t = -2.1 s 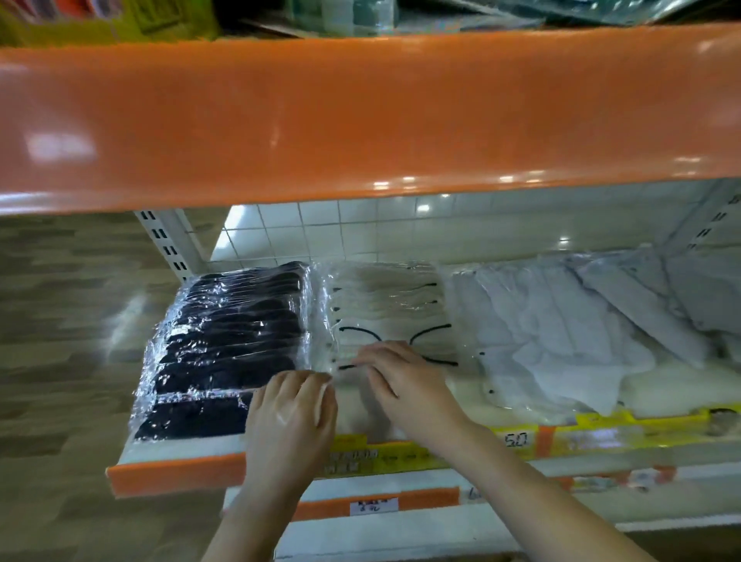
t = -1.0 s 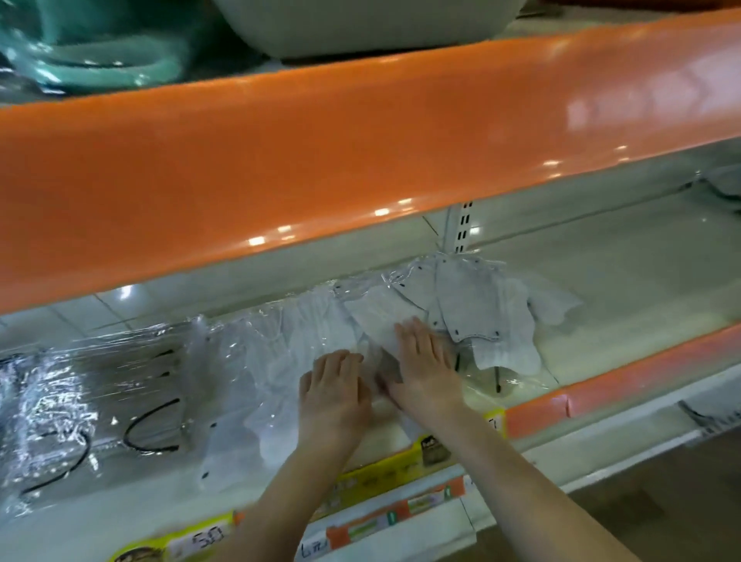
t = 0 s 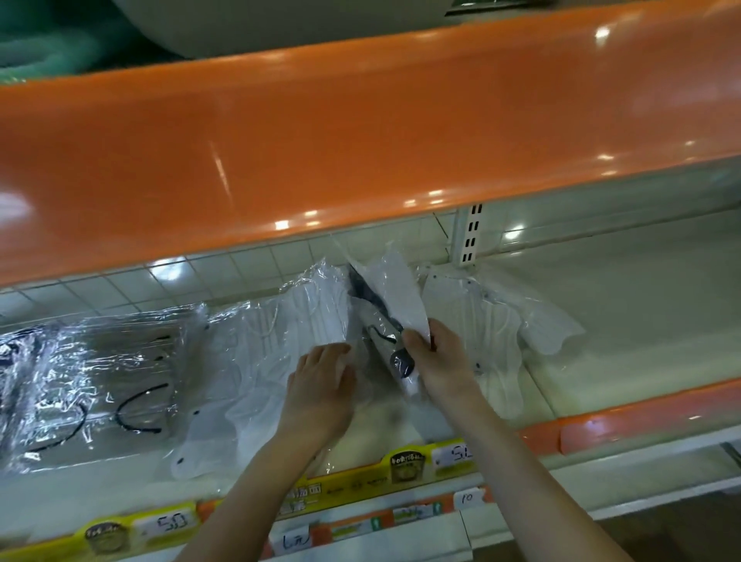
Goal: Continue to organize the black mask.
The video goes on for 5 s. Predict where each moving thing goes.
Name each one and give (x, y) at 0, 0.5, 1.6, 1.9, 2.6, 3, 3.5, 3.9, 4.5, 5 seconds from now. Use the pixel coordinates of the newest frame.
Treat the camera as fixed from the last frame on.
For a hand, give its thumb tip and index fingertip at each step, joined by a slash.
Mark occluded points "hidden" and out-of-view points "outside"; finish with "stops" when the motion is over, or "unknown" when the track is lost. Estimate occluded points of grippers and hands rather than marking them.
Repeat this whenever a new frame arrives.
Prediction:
grey wrapped mask with black ear loops: (380, 336) (406, 284) (403, 349) (326, 355) (106, 414) (80, 435) (78, 423) (85, 414) (85, 424) (85, 424)
black wrapped mask: hidden (441, 243) (406, 311) (407, 334) stops
black wrapped mask: hidden hidden (379, 308) (372, 325) stops
white wrapped mask: (399, 295) (467, 289) (433, 410) (453, 358) stops
left hand: (347, 361)/(350, 340) (352, 333)/(359, 325) (346, 361)/(366, 354) (285, 371)/(282, 339) (42, 429)/(73, 409) (21, 469)/(64, 446) (71, 465)/(84, 439) (73, 452)/(82, 428) (204, 422)/(215, 397) (321, 399)/(330, 382)
right hand: (406, 333)/(409, 345) (449, 312)/(443, 315) (447, 345)/(440, 297) (379, 350)/(374, 347) (170, 421)/(147, 411) (150, 451)/(120, 437) (101, 453)/(125, 433) (103, 451)/(122, 430) (253, 391)/(252, 381) (368, 387)/(384, 358)

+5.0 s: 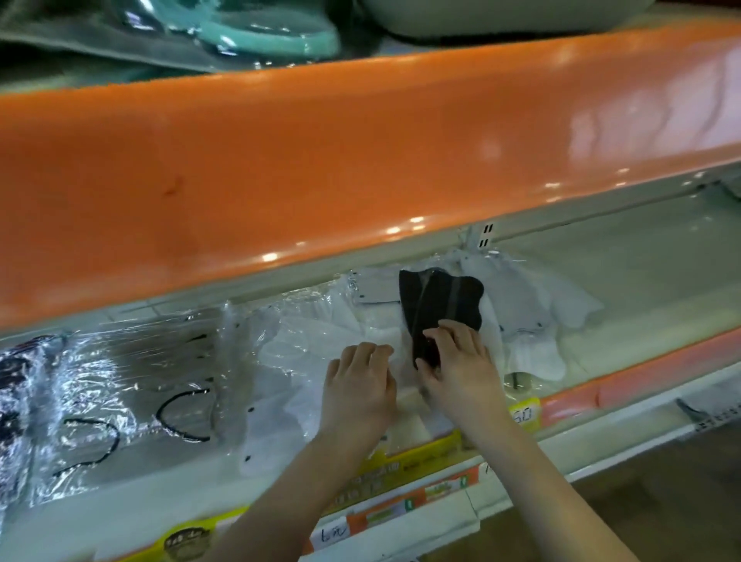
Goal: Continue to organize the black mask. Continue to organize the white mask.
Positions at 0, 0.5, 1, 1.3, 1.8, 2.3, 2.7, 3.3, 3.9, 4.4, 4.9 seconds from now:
black wrapped mask: (449, 311) (442, 314) (433, 318) (405, 331) (356, 335) (205, 382) (46, 463) outside outside (15, 509) outside
left hand: (382, 383)/(386, 366) (401, 385)/(398, 374) (386, 361)/(389, 338) (380, 363)/(385, 324) (305, 355)/(316, 347) (137, 425)/(164, 392) outside outside outside outside (89, 469)/(108, 454)
right hand: (421, 368)/(432, 340) (422, 368)/(434, 348) (446, 358)/(441, 351) (453, 352)/(436, 349) (400, 364)/(390, 348) (237, 413)/(208, 380) (21, 526)/outside outside outside outside (144, 458)/(150, 439)

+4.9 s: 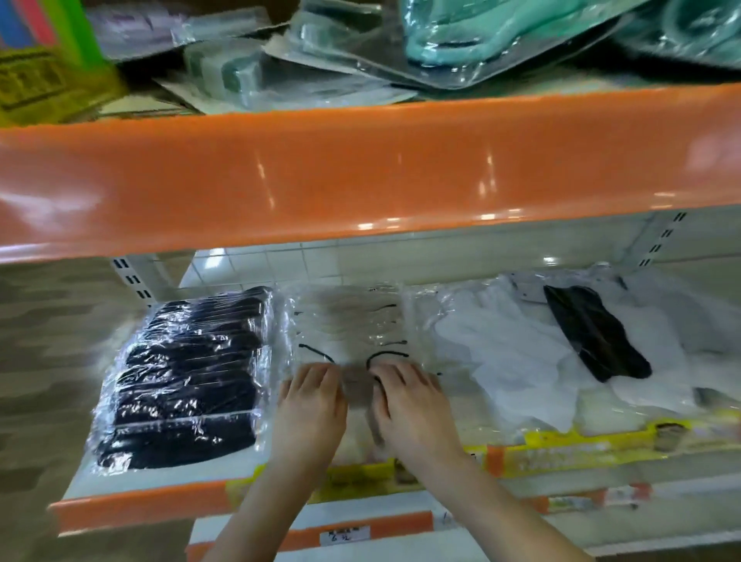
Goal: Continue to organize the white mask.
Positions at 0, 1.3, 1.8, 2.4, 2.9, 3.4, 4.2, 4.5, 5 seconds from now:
black wrapped mask: (596, 333) (578, 328) (584, 322) (507, 364) (397, 365) (257, 402) (222, 427) (221, 427) (225, 421)
left hand: (333, 389)/(337, 382) (575, 374)/(563, 368) (568, 375)/(562, 364) (502, 369)/(506, 360) (385, 380)/(393, 361) (204, 437)/(225, 406) (172, 469)/(171, 437) (180, 451)/(167, 417) (175, 449)/(176, 417)
right hand: (379, 388)/(372, 377) (568, 390)/(595, 354) (636, 343)/(624, 335) (585, 383)/(578, 364) (454, 395)/(436, 379) (287, 424)/(261, 416) (218, 446)/(206, 428) (194, 456)/(206, 427) (191, 456)/(206, 415)

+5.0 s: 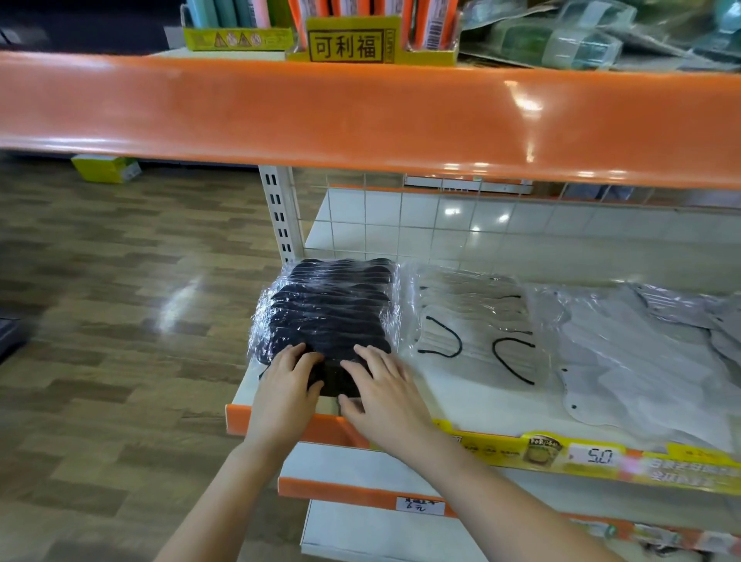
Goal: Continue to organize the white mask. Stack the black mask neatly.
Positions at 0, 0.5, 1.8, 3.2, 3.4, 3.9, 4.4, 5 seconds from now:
black wrapped mask: (331, 375) (276, 384) stops
white wrapped mask: outside outside outside outside outside (705, 383) (698, 389) (698, 389)
left hand: (314, 385)/(315, 358) (401, 376)/(396, 363) (721, 442)/(683, 389) outside outside/(723, 336) (700, 376)/(695, 359) (674, 335)/(661, 325) (709, 309)/(722, 315)
right hand: (342, 392)/(345, 362) (423, 383)/(416, 365) outside outside outside outside/(716, 336) (663, 330)/(679, 305) (695, 324)/(681, 323)

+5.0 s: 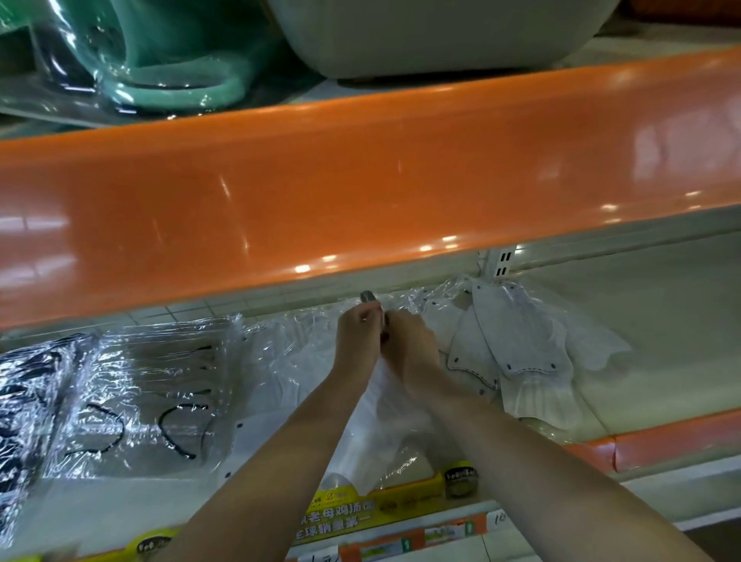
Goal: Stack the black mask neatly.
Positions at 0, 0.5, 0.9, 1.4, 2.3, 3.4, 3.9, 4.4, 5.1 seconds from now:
black wrapped mask: (373, 307) (367, 299) (328, 352) (261, 433) (46, 458) (13, 504) (13, 502) (30, 515) outside
left hand: (375, 316)/(391, 318) (357, 306)/(343, 290) (297, 345)/(304, 358) (224, 418)/(236, 411) outside outside outside outside (180, 473)/(199, 471)
right hand: (389, 327)/(383, 328) (378, 278)/(376, 277) (359, 320)/(358, 322) (294, 433)/(264, 408) outside outside outside outside (223, 460)/(221, 453)

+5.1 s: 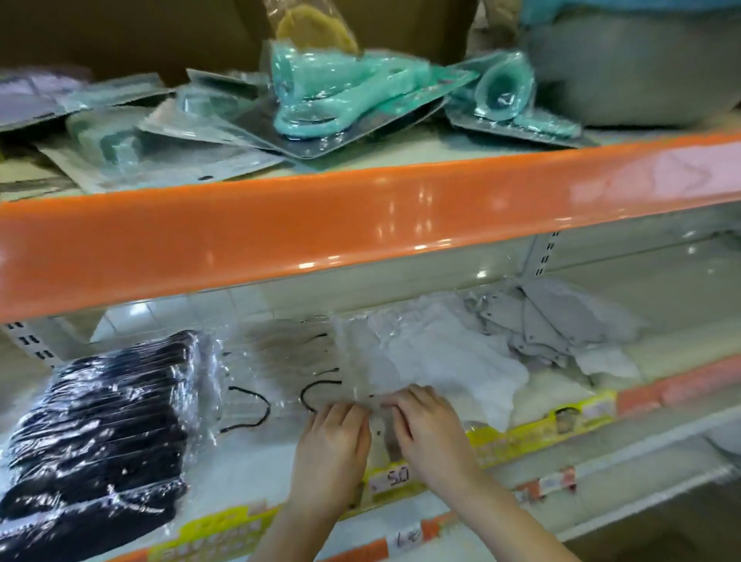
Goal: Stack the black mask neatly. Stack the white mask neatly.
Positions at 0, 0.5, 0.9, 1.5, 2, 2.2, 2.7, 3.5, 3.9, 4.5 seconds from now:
grey wrapped mask with printed face: (538, 338) (538, 338) (538, 338) (517, 321) (525, 315) (514, 278) (490, 279) (451, 386) (434, 370) (434, 370)
white wrapped mask: hidden hidden hidden hidden (581, 306) (588, 294) (577, 297) (467, 317) (544, 362) (544, 362)
grey wrapped mask with black ear loops: hidden hidden hidden hidden hidden hidden hidden (460, 333) (497, 290) (427, 322)
left hand: (361, 424)/(366, 426) (488, 399)/(490, 400) (519, 384)/(516, 384) (495, 353)/(487, 342) (516, 353)/(515, 344) (530, 326)/(512, 309) (468, 309)/(488, 329) (427, 372)/(399, 333) (408, 383)/(385, 347) (458, 355)/(437, 329)
right hand: (395, 410)/(383, 409) (520, 390)/(504, 388) (550, 370)/(550, 355) (528, 366)/(542, 345) (563, 324)/(581, 333) (561, 311)/(582, 329) (523, 340)/(528, 319) (477, 364)/(474, 365) (511, 324)/(509, 347) (446, 381)/(428, 358)

